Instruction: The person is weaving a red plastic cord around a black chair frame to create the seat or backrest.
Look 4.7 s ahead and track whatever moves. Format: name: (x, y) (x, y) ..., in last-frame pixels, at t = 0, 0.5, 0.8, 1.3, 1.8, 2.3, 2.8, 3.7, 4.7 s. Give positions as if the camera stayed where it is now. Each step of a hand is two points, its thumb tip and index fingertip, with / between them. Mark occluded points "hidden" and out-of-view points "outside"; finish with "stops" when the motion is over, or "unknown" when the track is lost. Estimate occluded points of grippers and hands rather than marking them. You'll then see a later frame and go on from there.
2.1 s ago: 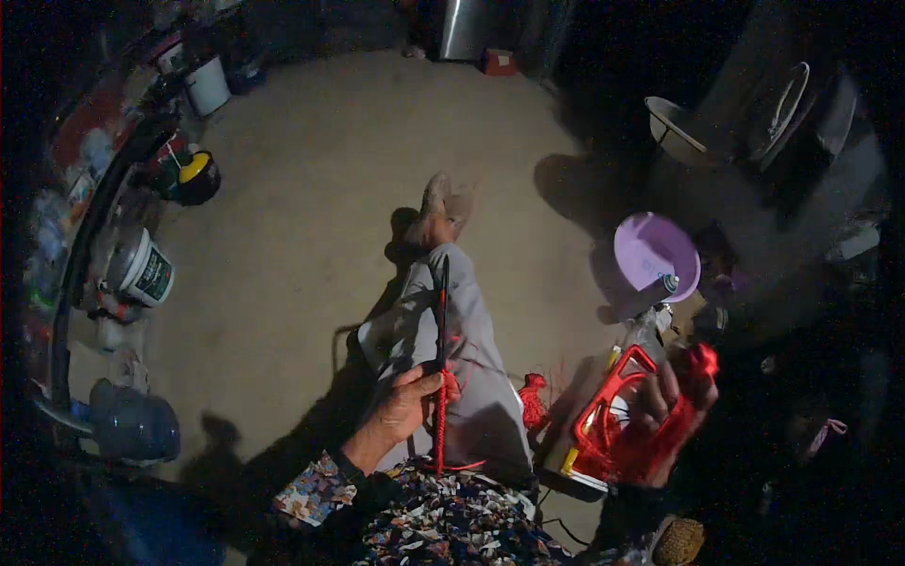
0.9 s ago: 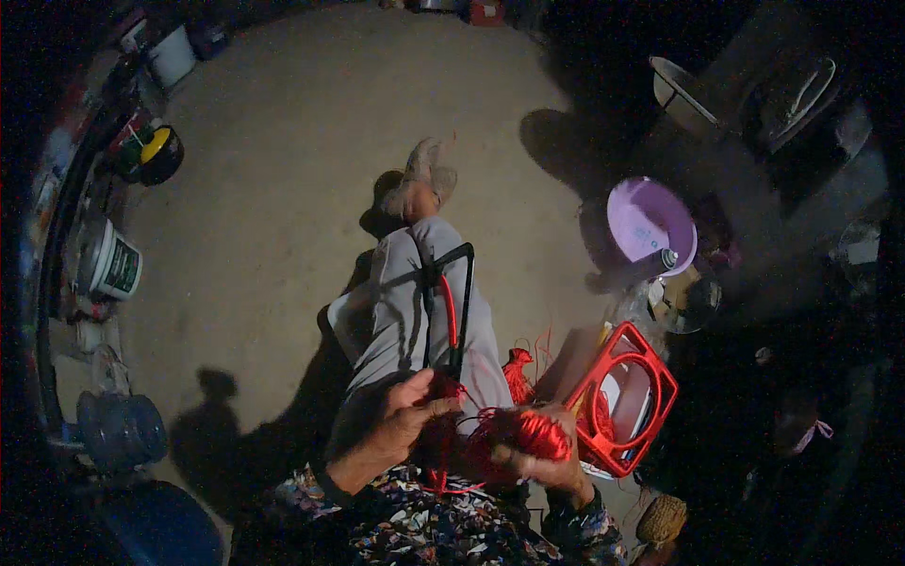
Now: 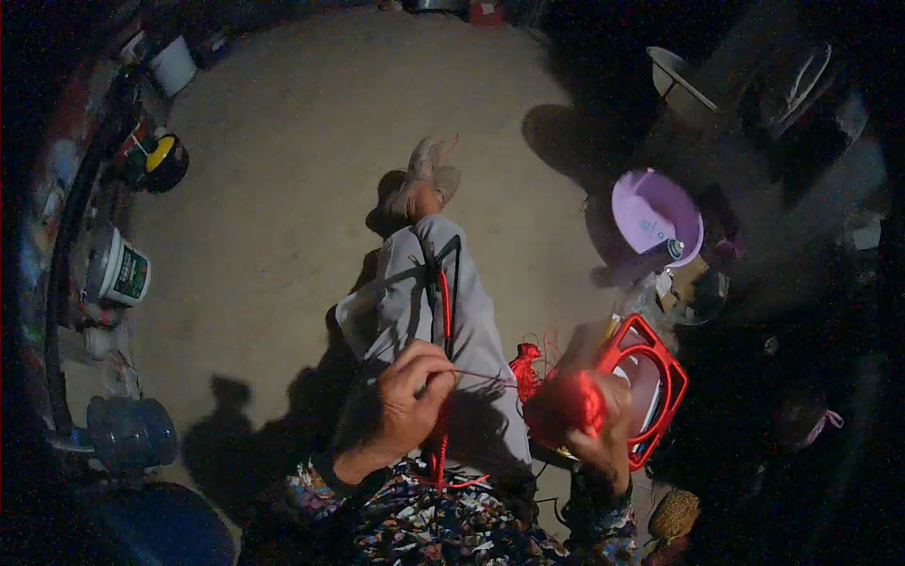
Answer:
bundle of red cord: (568, 406) (467, 385) (464, 367) (441, 362) (443, 367) (654, 409) (481, 415) (497, 403) (512, 422)
left hand: (453, 378)/(450, 373) (397, 341)/(401, 346) (409, 351)/(409, 342) (395, 354)/(394, 347) (391, 347)/(400, 348) (397, 354)/(412, 357) (427, 370)/(442, 367) (431, 368)/(448, 376) (432, 382)/(452, 386)
right hand: (544, 419)/(552, 383) (456, 400)/(461, 376) (432, 363)/(432, 358) (458, 372)/(457, 344) (457, 398)/(464, 351) (657, 388)/(655, 386) (467, 412)/(470, 418) (487, 401)/(474, 403) (506, 416)/(492, 423)

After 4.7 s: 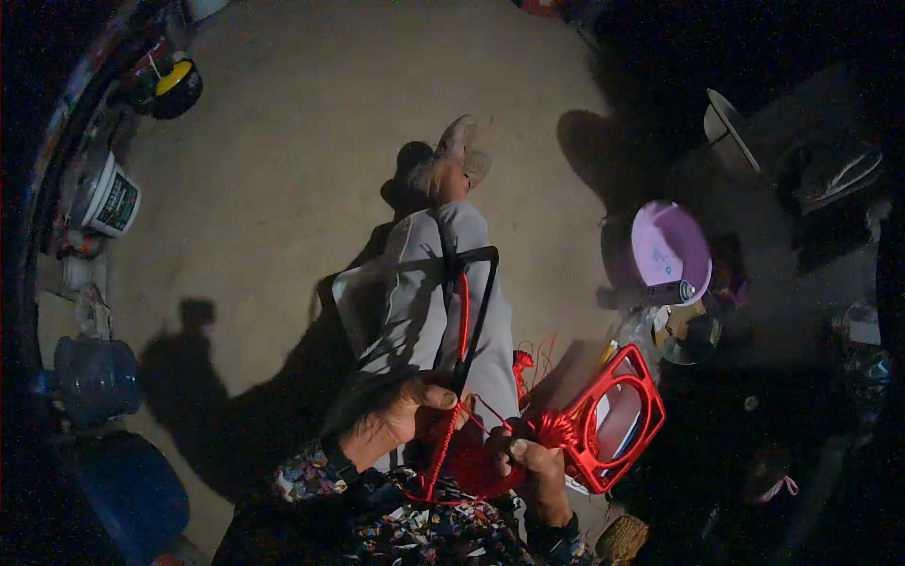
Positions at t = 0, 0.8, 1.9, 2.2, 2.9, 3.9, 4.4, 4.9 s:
bundle of red cord: (523, 447) (571, 416) (372, 467) (347, 408) (439, 353) (625, 488) (495, 433) (484, 437)
left hand: (450, 396)/(466, 400) (436, 388)/(450, 375) (284, 478)/(387, 462) (395, 456)/(405, 427) (436, 374)/(444, 318) (463, 410)/(471, 379) (467, 409)/(473, 373) (449, 402)/(461, 393)
right hand: (519, 442)/(500, 444) (573, 398)/(569, 393) (536, 424)/(514, 389) (573, 367)/(570, 370) (455, 377)/(454, 357) (658, 476)/(646, 431) (492, 412)/(492, 416) (461, 449)/(470, 438)

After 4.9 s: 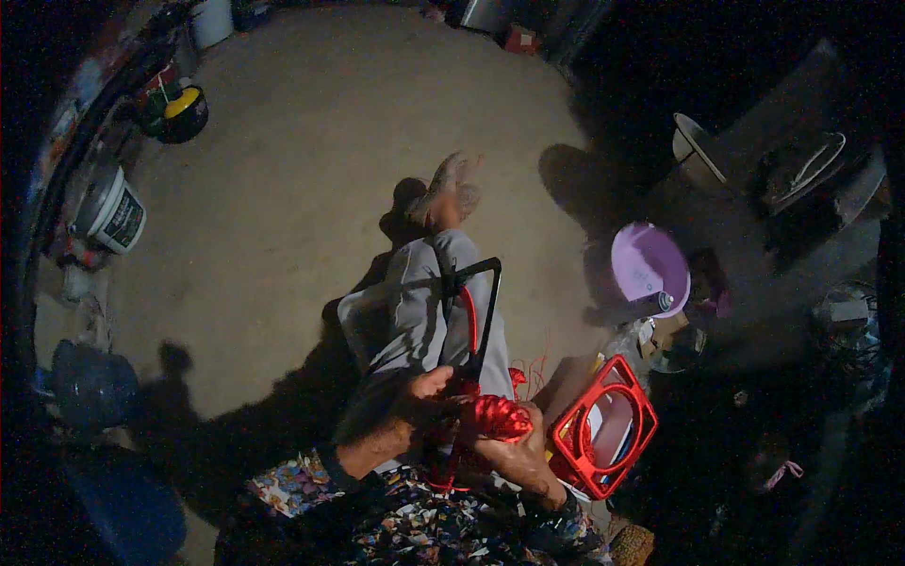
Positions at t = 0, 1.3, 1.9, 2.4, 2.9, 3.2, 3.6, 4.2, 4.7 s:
bundle of red cord: (489, 424) (471, 439) (585, 390) (608, 392) (478, 391) (473, 376) (450, 366) (621, 414) (567, 424)
left hand: (456, 395)/(466, 392) (394, 357)/(396, 365) (401, 352)/(401, 371) (408, 343)/(412, 369) (416, 342)/(418, 358) (429, 361)/(427, 359) (415, 346)/(412, 347) (418, 343)/(428, 344) (440, 384)/(451, 375)
right hand: (469, 436)/(477, 426) (467, 475)/(459, 432) (638, 371)/(624, 375) (647, 382)/(635, 376) (449, 393)/(455, 384) (446, 393)/(444, 372) (466, 377)/(479, 353) (675, 390)/(646, 390) (559, 409)/(559, 402)

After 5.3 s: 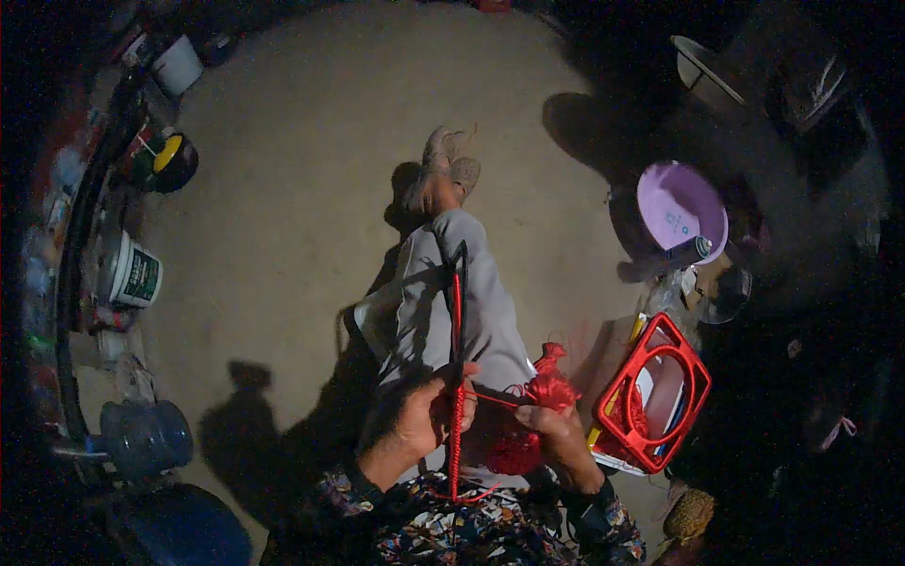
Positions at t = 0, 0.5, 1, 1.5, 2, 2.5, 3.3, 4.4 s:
bundle of red cord: (532, 422) (534, 429) (549, 406) (511, 409) (467, 394) (449, 396) (459, 400) (678, 436)
black and red chair frame: (458, 374) (461, 376) (454, 371) (451, 375) (420, 377) (412, 379) (414, 370) (438, 398)
left hand: (440, 380)/(471, 372) (438, 376)/(468, 382) (435, 373)/(451, 367) (441, 369)/(452, 353) (435, 386)/(419, 358) (431, 398)/(425, 367) (401, 373)/(397, 367) (502, 452)/(510, 445)
right hand: (529, 405)/(528, 400) (536, 410)/(539, 404) (546, 386)/(547, 382) (497, 401)/(494, 402) (449, 356)/(447, 359) (433, 363)/(424, 372) (443, 363)/(433, 374) (738, 411)/(731, 408)

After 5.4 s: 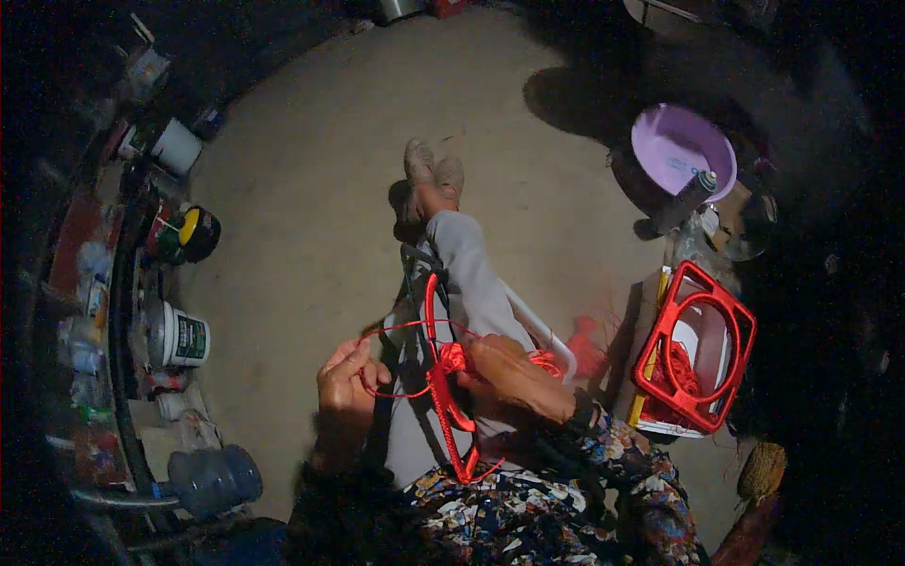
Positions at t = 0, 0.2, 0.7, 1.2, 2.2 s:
bundle of red cord: (495, 362) (496, 359) (549, 388) (364, 366) (424, 344)
left hand: (359, 341)/(370, 339) (360, 349)/(375, 348) (418, 336)/(422, 334) (321, 363)/(360, 339) (446, 370)/(445, 351)
right hand: (465, 374)/(470, 356) (464, 375)/(469, 351) (533, 436)/(509, 384) (424, 414)/(408, 308) (439, 365)/(432, 354)

